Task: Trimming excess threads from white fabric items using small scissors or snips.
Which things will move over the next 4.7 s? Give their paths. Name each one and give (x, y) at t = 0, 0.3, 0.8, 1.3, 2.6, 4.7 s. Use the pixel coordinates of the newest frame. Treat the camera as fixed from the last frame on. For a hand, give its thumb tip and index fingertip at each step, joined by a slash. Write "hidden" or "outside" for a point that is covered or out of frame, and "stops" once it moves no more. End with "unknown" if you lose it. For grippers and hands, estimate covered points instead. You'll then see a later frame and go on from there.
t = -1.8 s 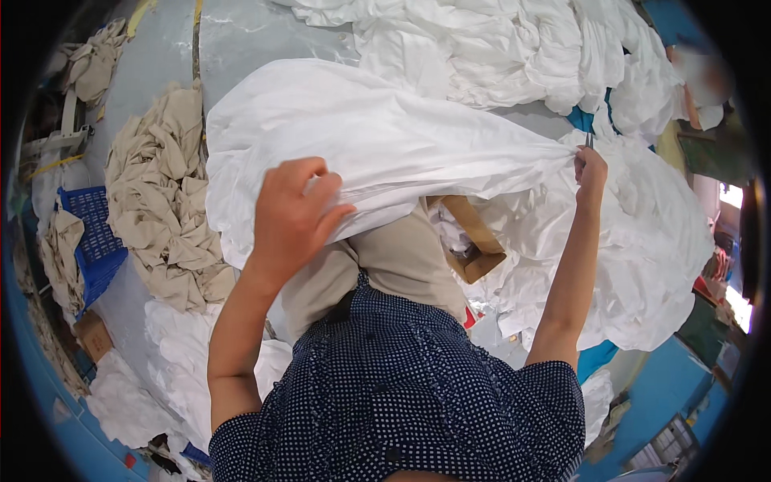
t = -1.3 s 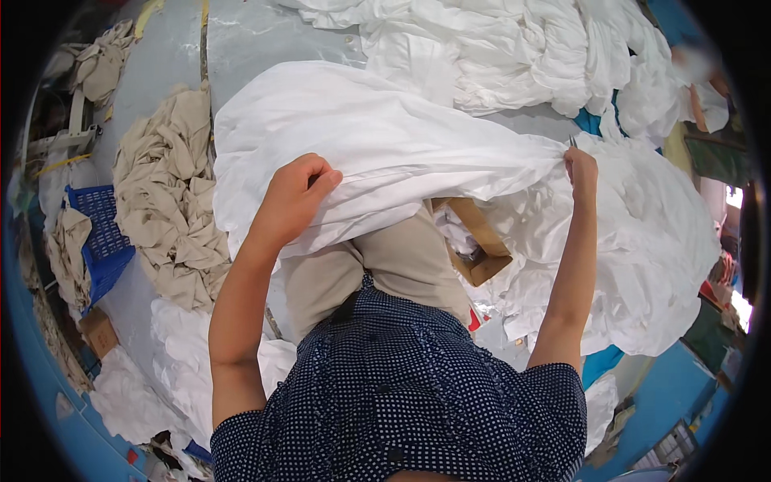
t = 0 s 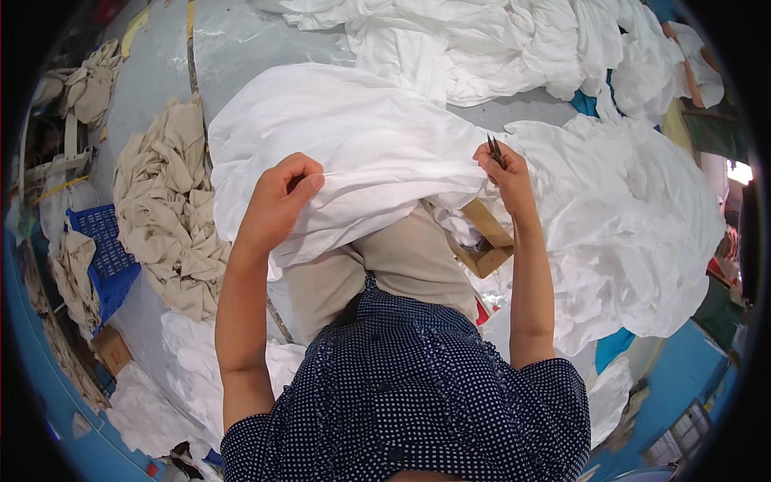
white fabric sheet: (347, 154) (355, 156) (300, 158) (282, 165) (281, 164) (326, 175)
small black thread snips: (496, 153) (510, 154) (359, 210) (382, 221) (370, 198) (453, 199)
left hand: (321, 180)/(317, 186) (320, 180)/(316, 188) (333, 192)/(339, 204) (334, 199)/(338, 206) (336, 199)/(349, 202) (345, 297)/(353, 290)
right hand: (480, 156)/(477, 160) (495, 155)/(491, 155) (369, 208)/(354, 191) (367, 233)/(364, 225) (371, 201)/(378, 189) (449, 201)/(446, 188)

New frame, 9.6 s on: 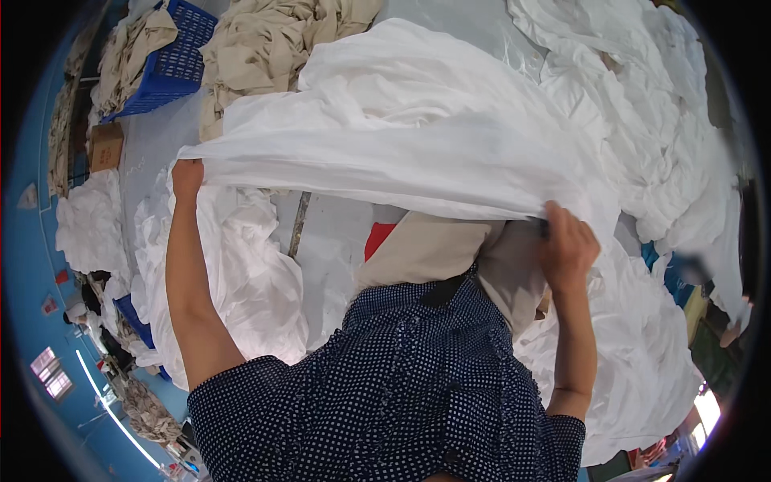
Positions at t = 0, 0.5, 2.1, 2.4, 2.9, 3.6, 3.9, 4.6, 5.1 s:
white fabric sheet: (416, 133) (497, 146) (517, 143) (518, 144) (503, 134) (503, 138) (496, 142) (483, 136) (485, 143)
small black thread snips: (541, 225) hidden (586, 254) (547, 236) (548, 242) (641, 225) (595, 239) (502, 239) (493, 244)
left hand: (197, 152)/(197, 152) (363, 198)/(361, 169) (509, 218)/(509, 211) (509, 221)/(512, 217) (506, 230)/(504, 222) (444, 223)/(438, 195) (436, 219)/(431, 201) (448, 231)/(446, 226) (452, 232)/(442, 230)
right hand: (567, 226)/(563, 190) (675, 266)/(681, 256) (575, 237)/(578, 218) (543, 239)/(551, 226) (534, 236)/(545, 224) (632, 217)/(635, 210) (583, 223)/(584, 213) (484, 237)/(484, 217) (485, 248)/(497, 225)

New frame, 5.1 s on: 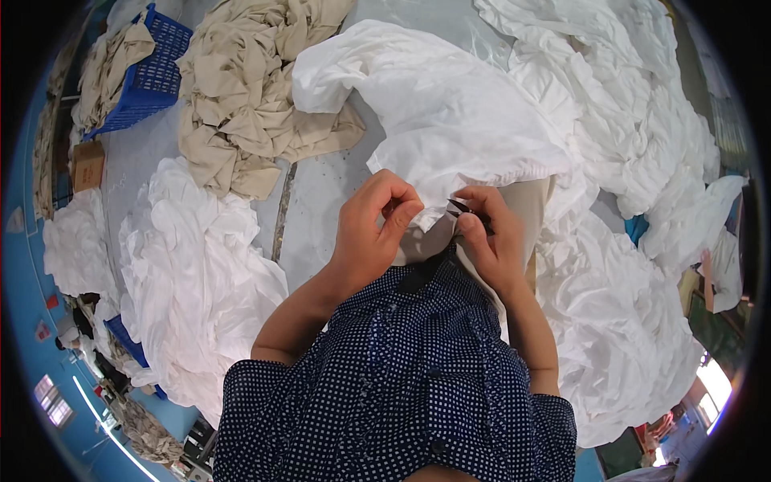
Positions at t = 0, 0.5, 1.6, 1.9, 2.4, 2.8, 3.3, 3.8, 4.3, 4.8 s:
small black thread snips: (465, 212) (455, 223) (439, 244) (458, 222) (459, 219) (458, 222) (449, 225) (472, 209) (469, 217) (446, 207)
left hand: (421, 202)/(411, 202) (430, 228)/(419, 225) (414, 230)/(420, 220) (418, 221)/(421, 215) (418, 219)/(422, 212) (418, 221)/(422, 213) (423, 222)/(425, 218) (418, 221)/(417, 211) (420, 230)/(418, 212) (417, 216)/(409, 189)
right hand: (457, 216)/(466, 194) (445, 223)/(461, 217) (445, 238)/(431, 220) (445, 231)/(443, 215) (453, 223)/(465, 204) (447, 225)/(463, 211) (441, 231)/(459, 217) (456, 215)/(466, 203) (446, 222)/(445, 209) (432, 212)/(428, 194)

